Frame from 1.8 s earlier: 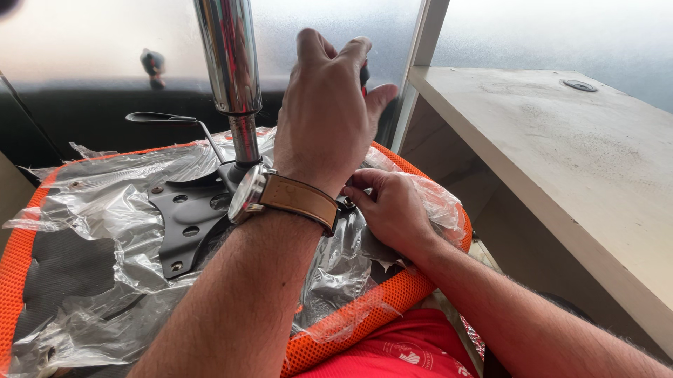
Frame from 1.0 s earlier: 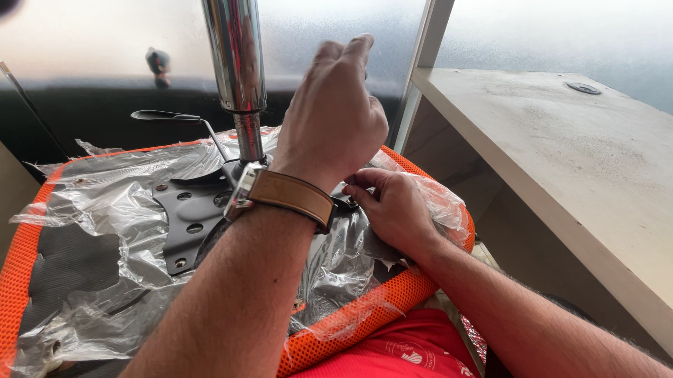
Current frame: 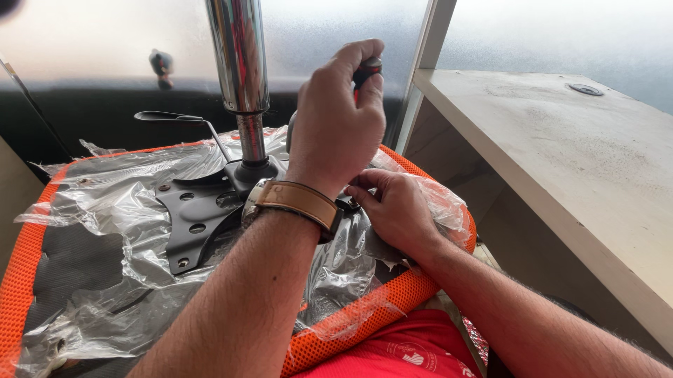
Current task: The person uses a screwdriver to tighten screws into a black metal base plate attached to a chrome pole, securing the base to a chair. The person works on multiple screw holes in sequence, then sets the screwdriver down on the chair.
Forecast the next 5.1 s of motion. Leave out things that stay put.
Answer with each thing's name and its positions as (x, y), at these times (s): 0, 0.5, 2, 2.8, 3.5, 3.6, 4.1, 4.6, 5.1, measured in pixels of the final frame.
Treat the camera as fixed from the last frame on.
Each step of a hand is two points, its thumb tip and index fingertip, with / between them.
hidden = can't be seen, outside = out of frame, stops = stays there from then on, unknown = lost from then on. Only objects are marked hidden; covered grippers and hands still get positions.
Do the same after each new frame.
left hand: (379, 72)/(381, 40) (375, 76)/(365, 34) (370, 80)/(360, 31) (380, 88)/(357, 55) (378, 75)/(372, 41) (370, 71)/(367, 33) (368, 84)/(367, 43) (368, 73)/(367, 54) (378, 81)/(389, 47)

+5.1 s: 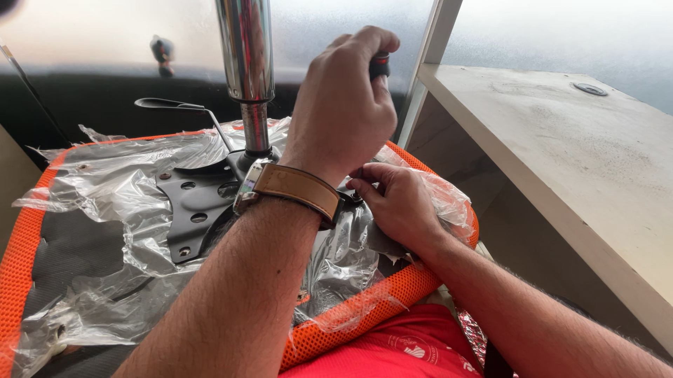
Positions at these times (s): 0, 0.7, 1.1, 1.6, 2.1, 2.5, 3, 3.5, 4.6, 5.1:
black and red screwdriver: (373, 92) (368, 90) (365, 87) (363, 85) (367, 81) (379, 80) (378, 82) (382, 83) hidden (375, 82)
left hand: (386, 68)/(400, 33) (399, 73)/(370, 52) (374, 63)/(363, 22) (389, 74)/(367, 53) (392, 74)/(363, 41) (407, 72)/(396, 51) (396, 73)/(386, 29) (385, 71)/(388, 20) (404, 60)/(398, 27) (391, 79)/(382, 36)

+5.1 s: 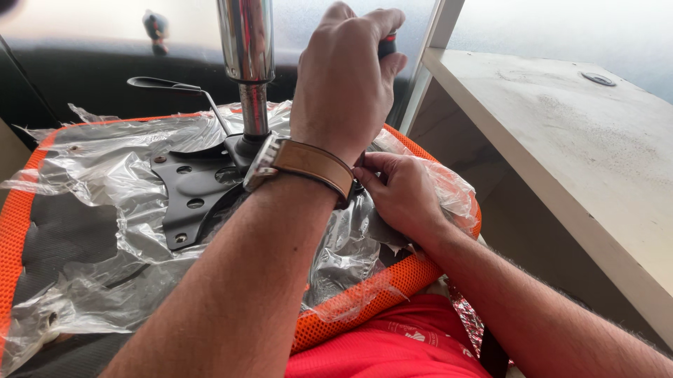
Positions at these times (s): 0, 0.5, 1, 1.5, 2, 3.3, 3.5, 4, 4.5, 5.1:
black and red screwdriver: (383, 65) (385, 65) (394, 67) (296, 101) (285, 108) (353, 249) (313, 240) (294, 246) (286, 278) (291, 252)
left hand: (400, 62)/(392, 16) (411, 67)/(387, 15) (413, 68)/(404, 15) (309, 37)/(295, 38) (295, 29)/(278, 58) (367, 261)/(376, 221) (375, 289)/(378, 268) (349, 311)/(349, 294) (330, 299)/(312, 247) (297, 223)/(314, 238)
right hand: (358, 171)/(355, 160) (357, 169)/(354, 158) (356, 168)/(352, 158) (328, 190)/(324, 175) (304, 200)/(299, 183) (332, 205)/(300, 170) (285, 176)/(290, 179) (255, 199)/(256, 189) (251, 186)/(251, 187) (251, 180)/(252, 186)

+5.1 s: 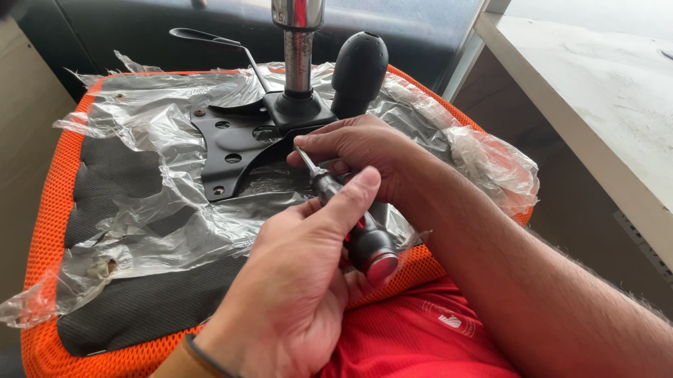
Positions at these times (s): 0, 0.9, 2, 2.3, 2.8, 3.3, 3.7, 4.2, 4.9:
black and red screwdriver: (344, 212) (347, 216) (309, 175) (329, 152) (331, 190) (329, 218) (355, 193) (362, 182) (370, 181)
left hand: (355, 181)/(368, 200) (298, 170)/(360, 183) (277, 113)/(338, 143) (300, 132)/(359, 141) (305, 130)/(364, 157) (316, 142)/(363, 167) (359, 162)/(387, 197) (338, 154)/(396, 165) (348, 174)/(406, 185)
right hand: (300, 138)/(298, 146) (293, 134)/(309, 148) (298, 126)/(305, 148) (297, 134)/(308, 154) (295, 127)/(303, 151) (285, 127)/(285, 149) (296, 137)/(298, 152) (299, 140)/(305, 159) (303, 130)/(302, 148)

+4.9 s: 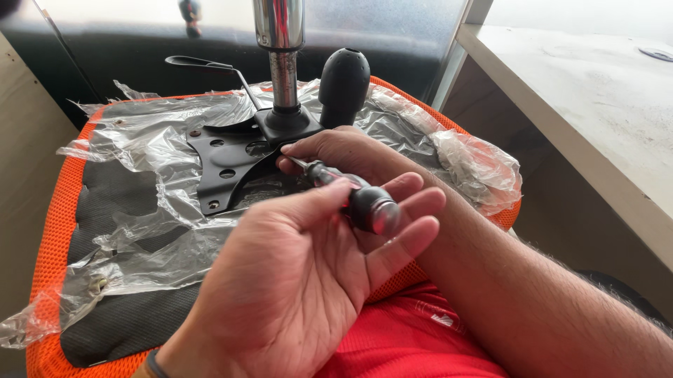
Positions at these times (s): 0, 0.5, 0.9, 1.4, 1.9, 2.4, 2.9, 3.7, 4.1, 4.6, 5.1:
black and red screwdriver: (345, 191) (340, 196) (337, 215) (331, 202) (353, 202) (334, 226) (328, 212) (333, 216) (339, 185) (346, 176) (332, 197)
left hand: (324, 186)/(379, 193) (314, 175)/(351, 199) (327, 159)/(362, 194) (316, 159)/(336, 189) (330, 196)/(365, 206) (307, 196)/(366, 209) (302, 156)/(334, 187) (325, 159)/(361, 200) (325, 178)/(356, 194) (319, 167)/(377, 170) (292, 171)/(370, 171)
right hand: (287, 147)/(287, 164) (288, 149)/(289, 168) (278, 145)/(282, 160) (278, 138)/(282, 152) (285, 153)/(285, 166) (281, 151)/(283, 166) (278, 144)/(281, 160) (279, 141)/(278, 156) (286, 145)/(287, 165) (281, 144)/(270, 145) (277, 144)/(283, 160)

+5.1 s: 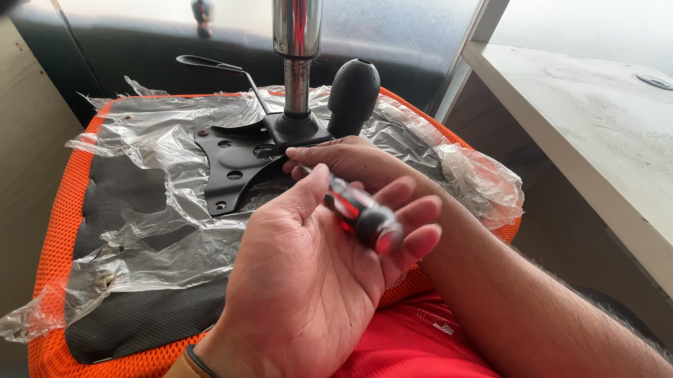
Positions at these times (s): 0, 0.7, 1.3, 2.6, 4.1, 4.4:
black and red screwdriver: (347, 205) (356, 218) (354, 218) (345, 227) (358, 215) (344, 217)
left hand: (310, 178)/(385, 183) (343, 196)/(389, 211) (348, 197)/(378, 208) (342, 165)/(366, 205) (349, 208)/(400, 209) (351, 181)/(385, 199)

